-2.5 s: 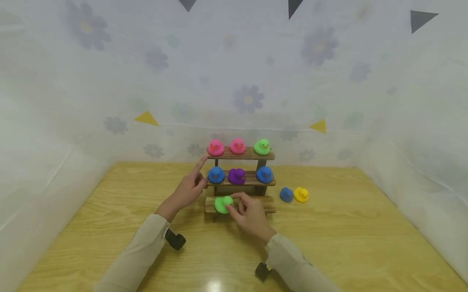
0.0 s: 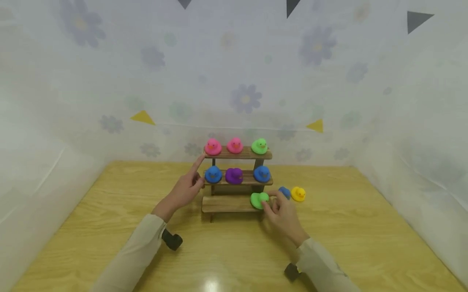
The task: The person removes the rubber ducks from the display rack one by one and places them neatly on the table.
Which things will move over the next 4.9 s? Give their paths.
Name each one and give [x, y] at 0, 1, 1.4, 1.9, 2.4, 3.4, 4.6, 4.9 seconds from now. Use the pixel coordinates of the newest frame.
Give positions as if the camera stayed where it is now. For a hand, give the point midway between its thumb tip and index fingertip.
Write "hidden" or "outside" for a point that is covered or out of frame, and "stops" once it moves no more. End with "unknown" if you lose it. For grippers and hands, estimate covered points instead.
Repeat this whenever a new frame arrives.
green rubber duck: [260, 200] [269, 200] [276, 199] [288, 198] [294, 196] [313, 192] stops
right hand: [267, 200] [278, 200] [285, 201] [296, 199] [303, 198] [321, 194] stops

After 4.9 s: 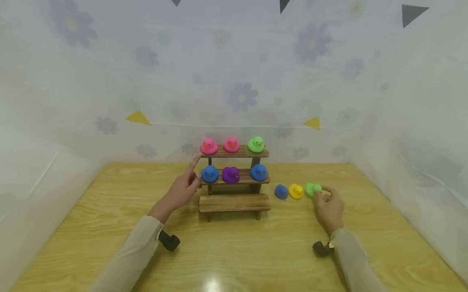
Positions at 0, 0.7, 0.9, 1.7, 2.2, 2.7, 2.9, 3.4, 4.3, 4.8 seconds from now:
right hand: [321, 190] [320, 191] [322, 191] [324, 189] [317, 186] [303, 183] [298, 182] [292, 181] [276, 174] [269, 173]

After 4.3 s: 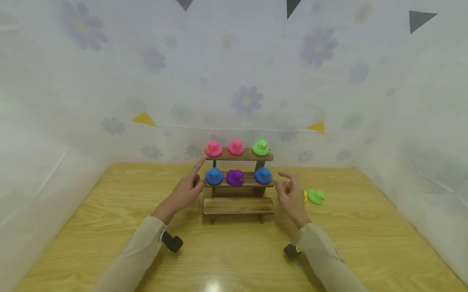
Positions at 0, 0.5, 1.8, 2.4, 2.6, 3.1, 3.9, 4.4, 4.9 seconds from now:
blue rubber duck: [263, 176] [263, 176] [264, 176] [265, 177] [266, 178] [276, 181] [287, 187] [291, 190] [291, 196]
right hand: [281, 178] [273, 177] [269, 177] [271, 178] [272, 180] [282, 184] [292, 189] [296, 192] [298, 199]

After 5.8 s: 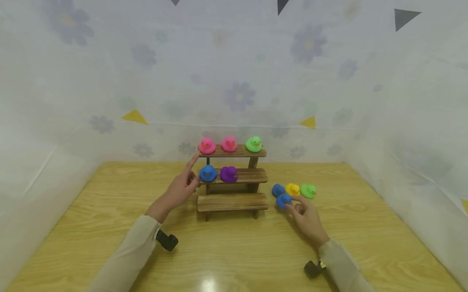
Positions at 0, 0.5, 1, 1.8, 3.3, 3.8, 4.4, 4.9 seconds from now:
right hand: [290, 203] [288, 204] [288, 204] [289, 206] [287, 195] [275, 191] [266, 188] [260, 186]

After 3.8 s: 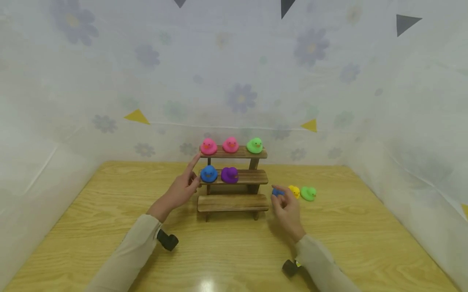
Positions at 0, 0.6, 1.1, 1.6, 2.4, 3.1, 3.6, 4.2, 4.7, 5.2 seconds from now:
right hand: [276, 192] [267, 189] [260, 187] [255, 186] [251, 183] [244, 180] [240, 177] [236, 173] [237, 174] [240, 175]

